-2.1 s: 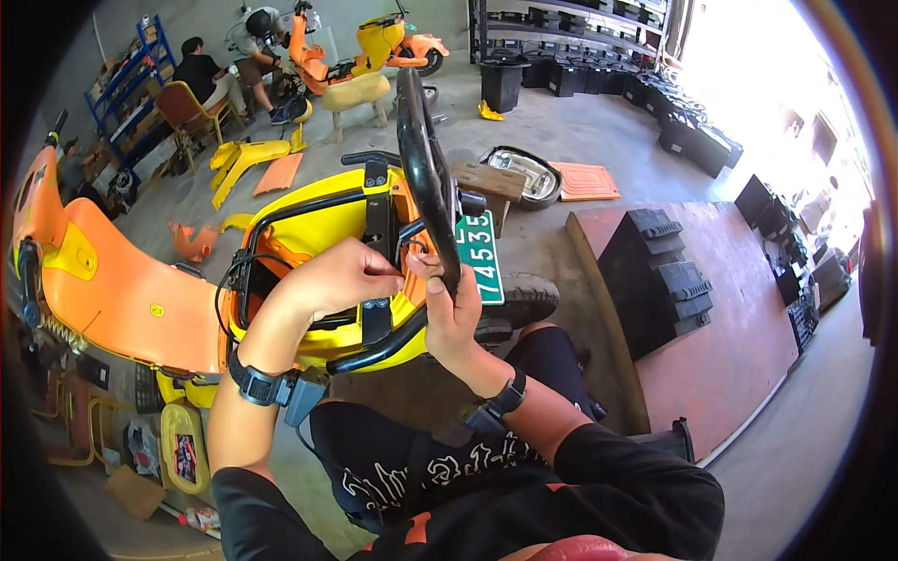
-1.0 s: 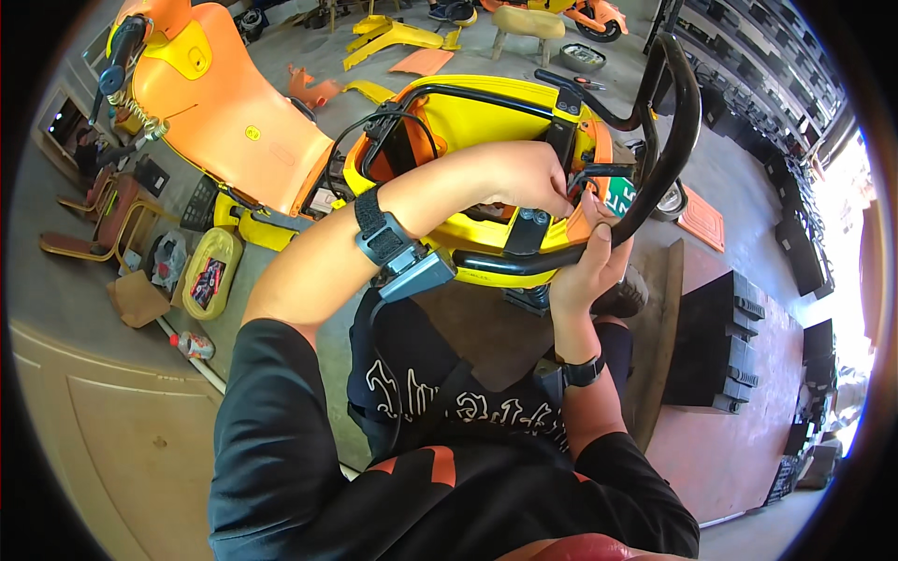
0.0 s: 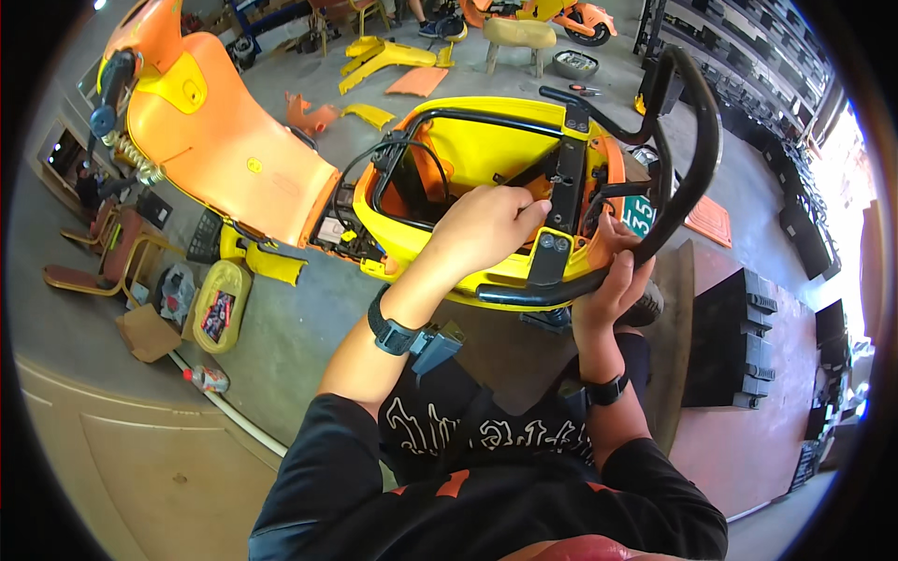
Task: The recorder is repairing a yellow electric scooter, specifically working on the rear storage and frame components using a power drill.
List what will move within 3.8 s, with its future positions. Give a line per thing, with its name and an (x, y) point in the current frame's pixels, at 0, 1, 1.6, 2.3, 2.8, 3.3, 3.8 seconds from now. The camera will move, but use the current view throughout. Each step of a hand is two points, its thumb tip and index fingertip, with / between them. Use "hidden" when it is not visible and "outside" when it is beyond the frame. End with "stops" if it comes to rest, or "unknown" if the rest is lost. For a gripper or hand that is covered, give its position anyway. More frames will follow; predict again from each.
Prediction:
left hand: (546, 207)/(519, 222) (480, 324)/(509, 341) (465, 308)/(488, 323) (427, 279)/(447, 284) (393, 241)/(393, 226) (362, 247)/(346, 222) (376, 233)/(377, 223)
right hand: (624, 251)/(615, 232) (499, 370)/(502, 354) (516, 343)/(510, 332) (522, 338)/(513, 335) (480, 321)/(472, 316) (456, 320)/(456, 308) (474, 305)/(473, 293)

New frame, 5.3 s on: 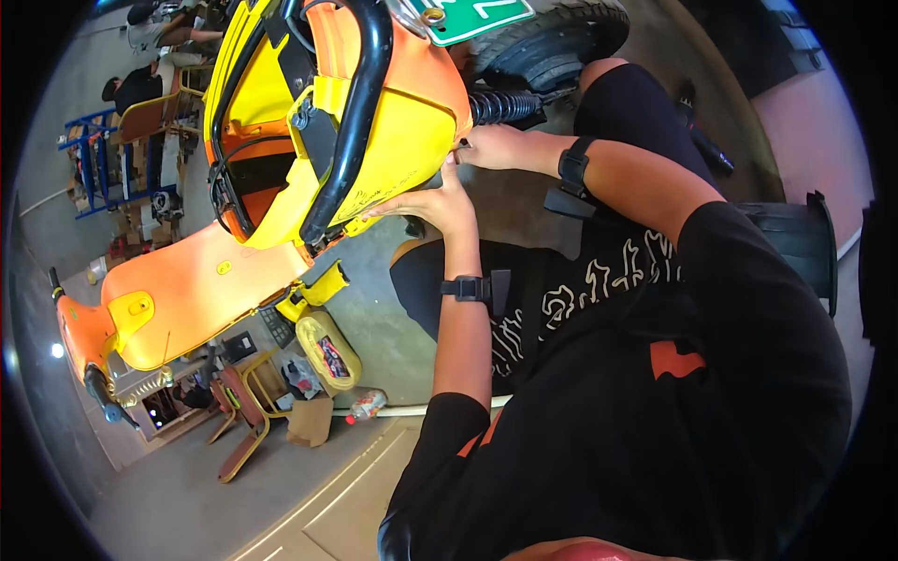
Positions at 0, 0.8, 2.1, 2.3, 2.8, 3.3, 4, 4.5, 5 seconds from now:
left hand: (450, 155)/(371, 212) (443, 151)/(373, 212) (435, 161)/(370, 204) (432, 166)/(371, 207) (431, 166)/(372, 208) (438, 168)/(372, 207) (419, 179)/(366, 212) (428, 175)/(367, 219) (427, 174)/(380, 207)
right hand: (448, 162)/(447, 143) (446, 158)/(444, 145) (444, 165)/(441, 154) (441, 169)/(438, 153) (439, 164)/(427, 150) (442, 175)/(422, 152) (451, 169)/(438, 135) (440, 173)/(435, 142) (431, 180)/(423, 149)

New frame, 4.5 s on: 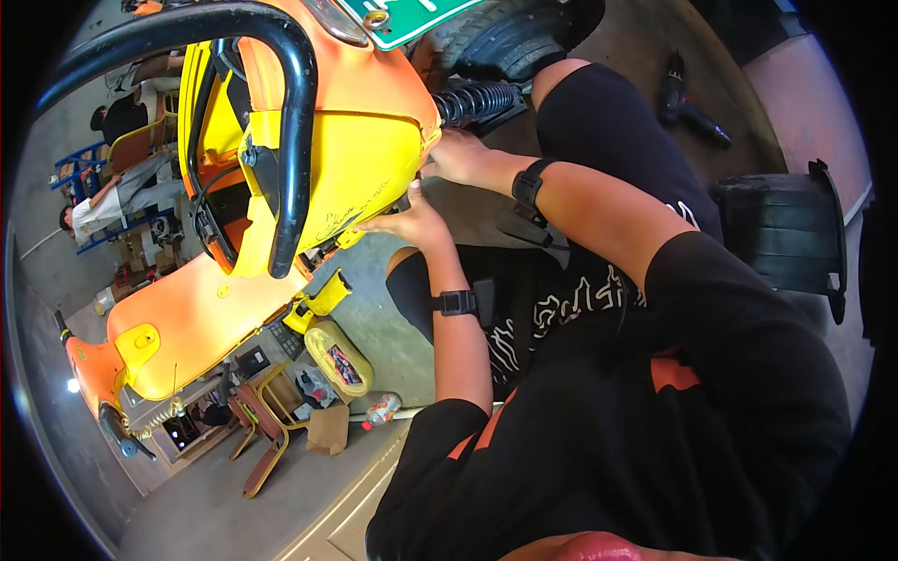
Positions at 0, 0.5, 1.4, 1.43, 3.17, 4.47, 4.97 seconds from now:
left hand: (411, 178)/(355, 230) (410, 178)/(368, 216) (405, 176)/(366, 222) (406, 177)/(367, 222) (414, 170)/(405, 171) (420, 163)/(402, 157) (423, 165)/(403, 162)
right hand: (423, 175)/(414, 144) (414, 183)/(402, 153) (417, 176)/(413, 153) (416, 177)/(413, 153) (419, 176)/(414, 171) (417, 176)/(410, 167) (427, 176)/(425, 165)

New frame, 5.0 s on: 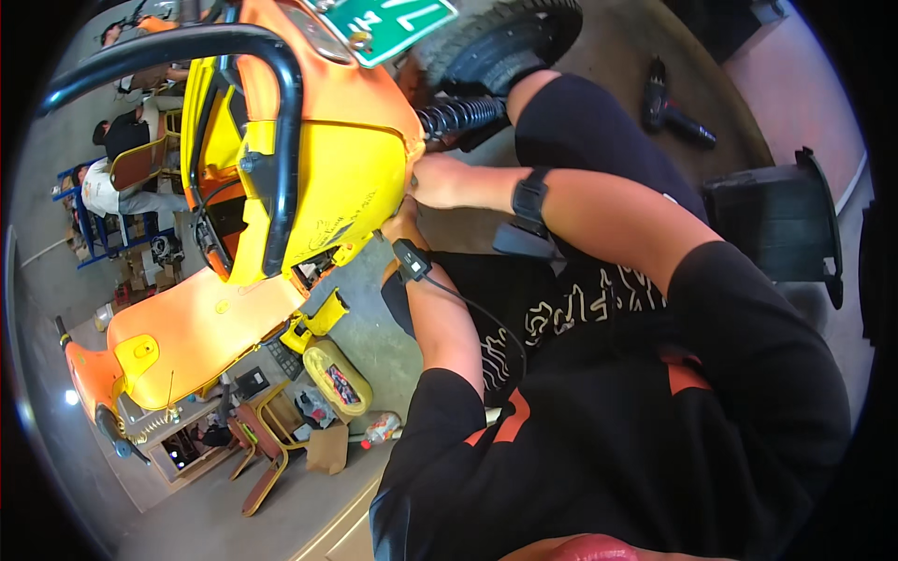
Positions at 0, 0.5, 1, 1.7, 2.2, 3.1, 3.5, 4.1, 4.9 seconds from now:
left hand: (410, 184)/(391, 182) (406, 178)/(386, 180) (404, 169)/(382, 169) (411, 164)/(394, 166) (413, 172)/(396, 160) (385, 177)/(375, 171) (375, 178)/(365, 170) (374, 171)/(365, 161) (380, 165)/(372, 155)
right hand: (413, 193)/(410, 183) (405, 183)/(402, 168) (404, 173)/(409, 173) (419, 143)/(424, 149) (408, 159)/(416, 162) (390, 180)/(382, 99) (385, 172)/(382, 116) (387, 170)/(382, 108) (393, 156)/(388, 111)

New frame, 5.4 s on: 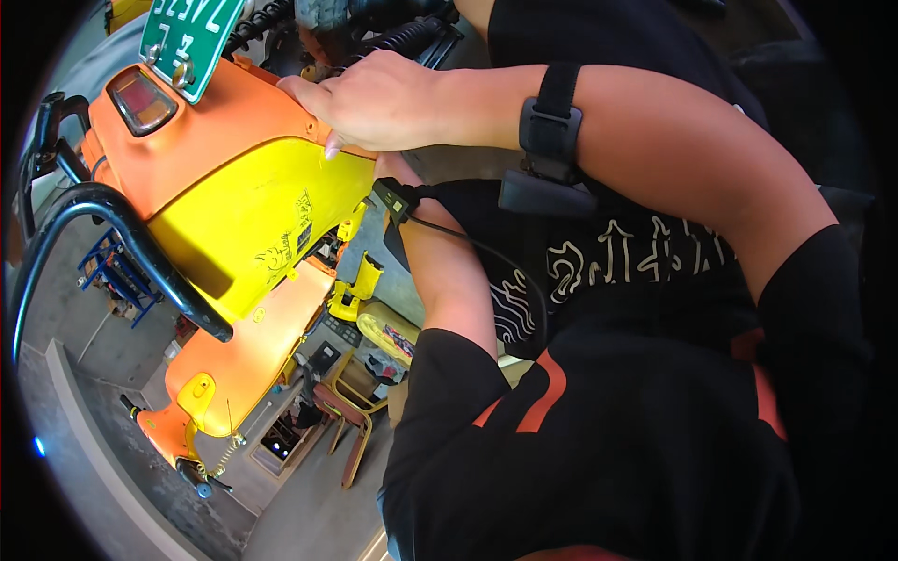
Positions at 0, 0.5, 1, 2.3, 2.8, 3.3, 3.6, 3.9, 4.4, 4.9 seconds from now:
left hand: (351, 133)/(343, 125) (353, 135)/(344, 127) (366, 107)/(360, 98) unknown
right hand: (333, 142)/(310, 94) (331, 145)/(291, 96) (401, 21)/(382, 38) (360, 125)/(326, 68) (347, 131)/(307, 72) (346, 132)/(307, 74) (356, 137)/(308, 88) (345, 104)/(346, 93) (335, 104)/(329, 99) (336, 110)/(335, 99)

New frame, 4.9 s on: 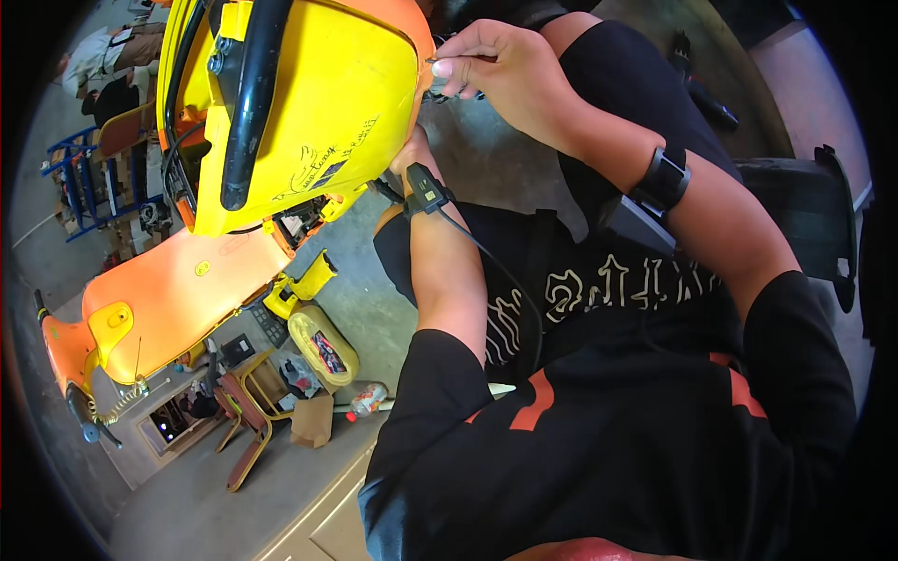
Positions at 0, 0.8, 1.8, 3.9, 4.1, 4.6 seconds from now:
right hand: (440, 66)/(439, 59) (425, 57)/(428, 58) (413, 73)/(424, 53) (234, 147)/(266, 108) (234, 140)/(261, 101) (248, 139)/(236, 108)

